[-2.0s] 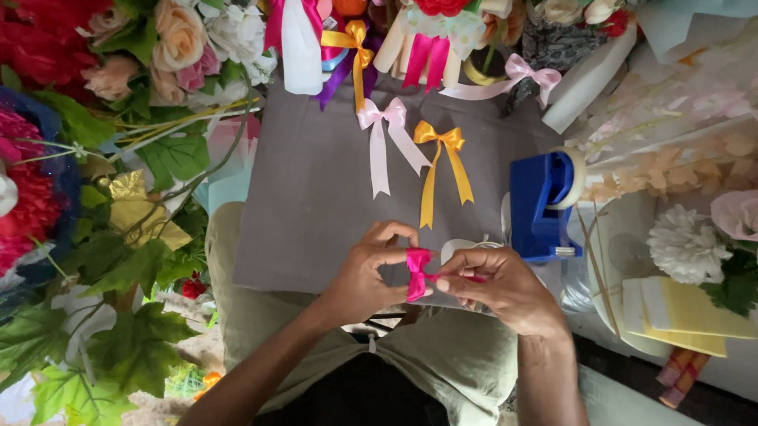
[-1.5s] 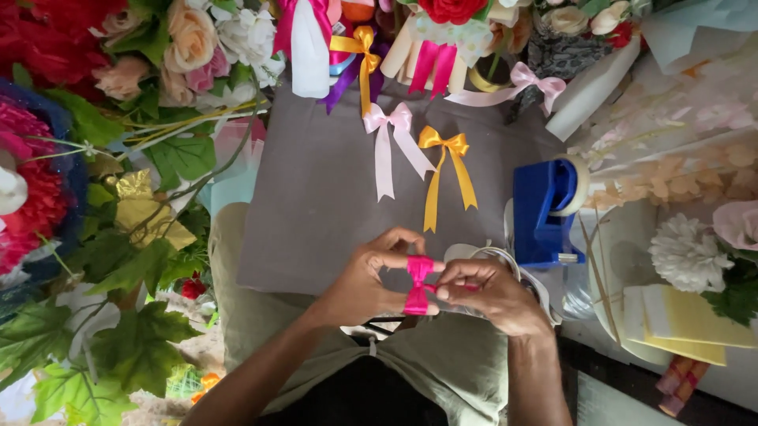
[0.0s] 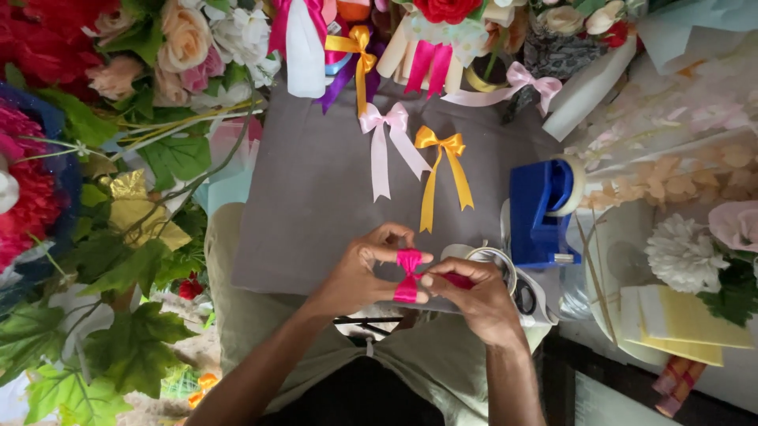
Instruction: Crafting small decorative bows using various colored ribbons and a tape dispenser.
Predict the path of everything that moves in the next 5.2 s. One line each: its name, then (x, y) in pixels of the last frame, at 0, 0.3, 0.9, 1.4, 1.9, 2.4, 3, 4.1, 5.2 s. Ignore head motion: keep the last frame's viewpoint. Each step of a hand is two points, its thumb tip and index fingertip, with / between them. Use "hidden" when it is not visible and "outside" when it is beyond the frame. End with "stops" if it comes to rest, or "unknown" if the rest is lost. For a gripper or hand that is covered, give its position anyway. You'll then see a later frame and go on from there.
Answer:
magenta satin ribbon bow: (410, 276) (410, 276) (410, 271) (407, 270) (404, 260) (405, 269) (400, 272) (405, 292) (392, 330)
left hand: (424, 296)/(430, 256) (423, 293)/(428, 261) (421, 282)/(426, 265) (419, 282)/(420, 264) (417, 277)/(406, 259) (413, 285)/(409, 265) (408, 285)/(402, 259) (414, 307)/(413, 283) (391, 335)/(392, 315)
right hand: (422, 279)/(421, 282) (433, 275)/(424, 265) (417, 269)/(422, 260) (417, 264)/(418, 261) (431, 264)/(435, 267) (433, 265)/(432, 252) (422, 272)/(419, 264) (407, 298)/(409, 288) (394, 334)/(404, 322)

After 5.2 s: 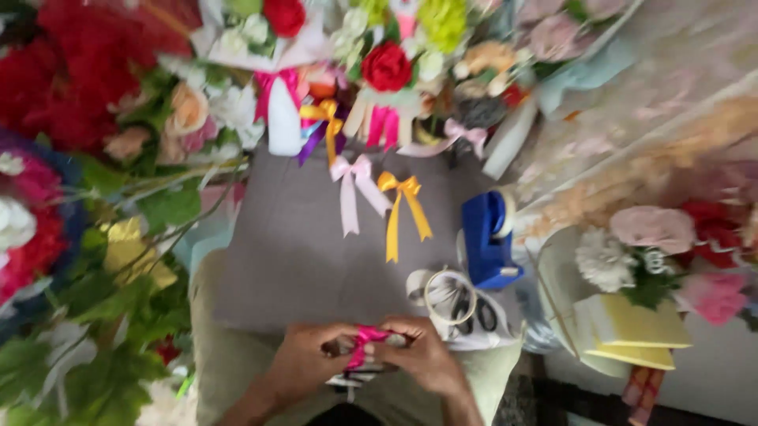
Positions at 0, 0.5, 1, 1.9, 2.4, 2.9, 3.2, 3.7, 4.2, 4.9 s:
magenta satin ribbon bow: (364, 343) (371, 274) (376, 275) (365, 269) (369, 264) (372, 256) (372, 255) (373, 260) (378, 259) (370, 253)
left hand: (364, 349)/(364, 332) (380, 288)/(373, 274) (383, 283)/(377, 271) (350, 273)/(362, 276) (369, 263)/(377, 262) (368, 251)/(369, 244) (376, 247)/(375, 243) (381, 243)/(380, 243) (381, 245)/(382, 245) (364, 233)/(365, 237)
right hand: (365, 345)/(374, 333) (373, 310)/(379, 295) (370, 304)/(376, 295) (369, 295)/(372, 296) (378, 257)/(384, 232) (380, 251)/(384, 243) (384, 252)/(382, 248) stops

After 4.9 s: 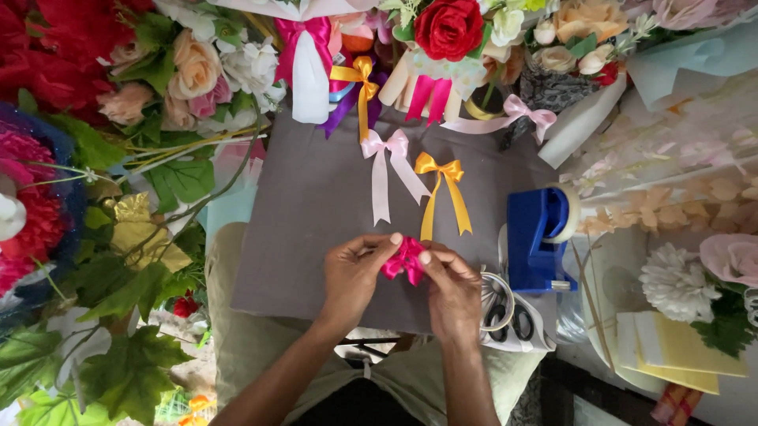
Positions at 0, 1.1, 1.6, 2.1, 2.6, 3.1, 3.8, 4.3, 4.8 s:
magenta satin ribbon bow: (405, 258) (406, 233) (408, 242) (407, 254) (399, 249) (349, 199) (342, 190) (333, 193) (333, 193)
left hand: (401, 238)/(401, 240) (399, 265)/(402, 255) (402, 271)/(409, 262) (395, 270)/(401, 266) (396, 259)/(390, 255) (348, 198)/(353, 186) (349, 189)/(342, 155) (326, 225)/(318, 176) (320, 413)/(336, 402)
right hand: (421, 254)/(420, 255) (421, 270)/(437, 262) (408, 272)/(412, 266) (416, 277)/(416, 274) (391, 290)/(397, 274) (384, 332)/(384, 323) (379, 339)/(378, 331) (370, 283)/(377, 266) (247, 218)/(254, 208)

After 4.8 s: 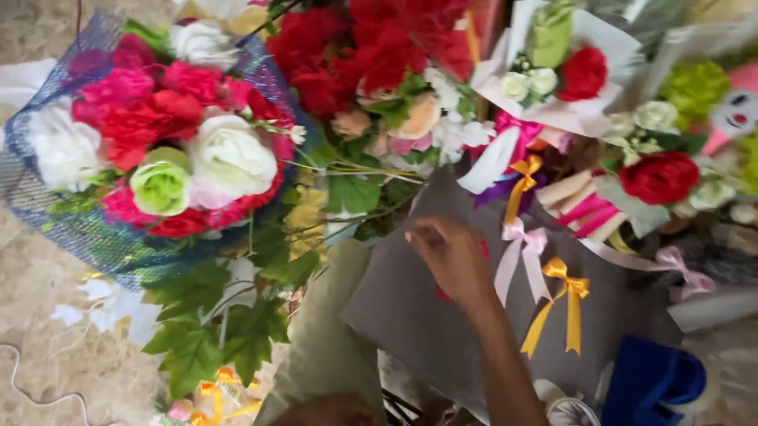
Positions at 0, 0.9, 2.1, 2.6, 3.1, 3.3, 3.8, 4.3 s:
light blue ribbon strip: hidden hidden (426, 226) (451, 293) (492, 419) outside outside outside
left hand: outside outside/(363, 382) (387, 327)/(384, 292) (436, 228)/(457, 224) (515, 303)/(526, 330) (538, 379)/(563, 349) outside/(556, 383) outside
right hand: (408, 236)/(412, 228) (351, 156)/(357, 140) (498, 291)/(504, 302) unknown

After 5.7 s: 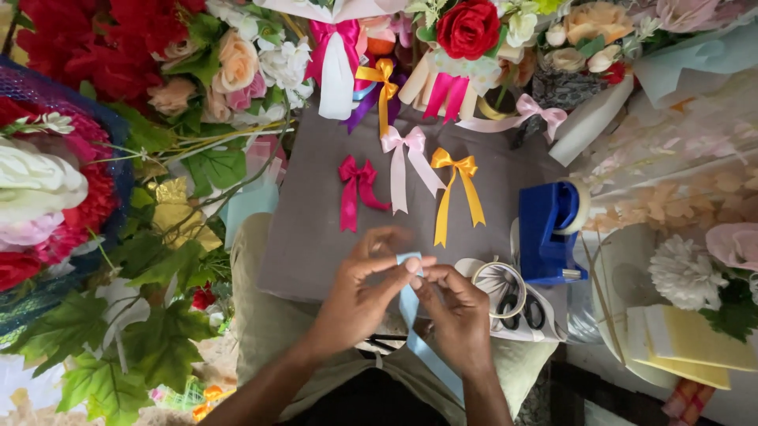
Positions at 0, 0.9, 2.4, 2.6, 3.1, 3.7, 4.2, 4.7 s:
light blue ribbon strip: (411, 314) (381, 307) (417, 284) (419, 281) (442, 278) (397, 307) (406, 307) (397, 265)
left hand: (419, 269)/(434, 255) (418, 202)/(441, 192) (429, 239)/(413, 270) (420, 245)/(401, 283) (428, 287)/(383, 310) (404, 304)/(419, 329) (411, 290)/(441, 325) (418, 285)/(431, 271)
right hand: (414, 284)/(410, 275) (479, 369)/(473, 363) (436, 266)/(433, 249) (441, 256)/(436, 249) (464, 245)/(456, 256) (405, 329)/(414, 270) (415, 301)/(404, 274) (405, 298)/(397, 296)

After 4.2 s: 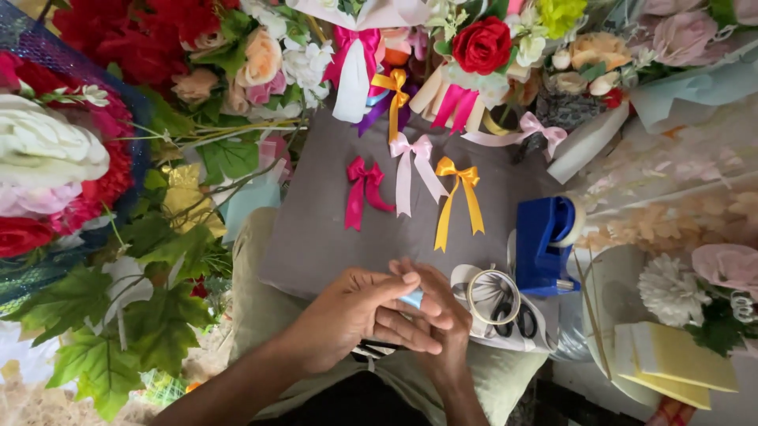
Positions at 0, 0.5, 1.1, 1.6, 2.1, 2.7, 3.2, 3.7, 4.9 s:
light blue ribbon strip: (411, 298) (404, 259) (411, 262) (414, 263) (410, 259) (419, 273) (413, 284) (444, 308) (448, 283)
left hand: (420, 277)/(446, 314) (426, 275)/(437, 264) (431, 252)/(440, 230) (441, 258)/(443, 212) (429, 233)/(428, 185) (426, 234)/(424, 187) (418, 229)/(414, 187) (435, 251)/(436, 202) (455, 366)/(473, 300)
right hand: (417, 297)/(408, 269) (407, 293)/(400, 291) (419, 287)/(411, 286) (408, 288)/(407, 287) (410, 307)/(410, 310) (427, 337)/(430, 350) (432, 376)/(435, 384) unknown

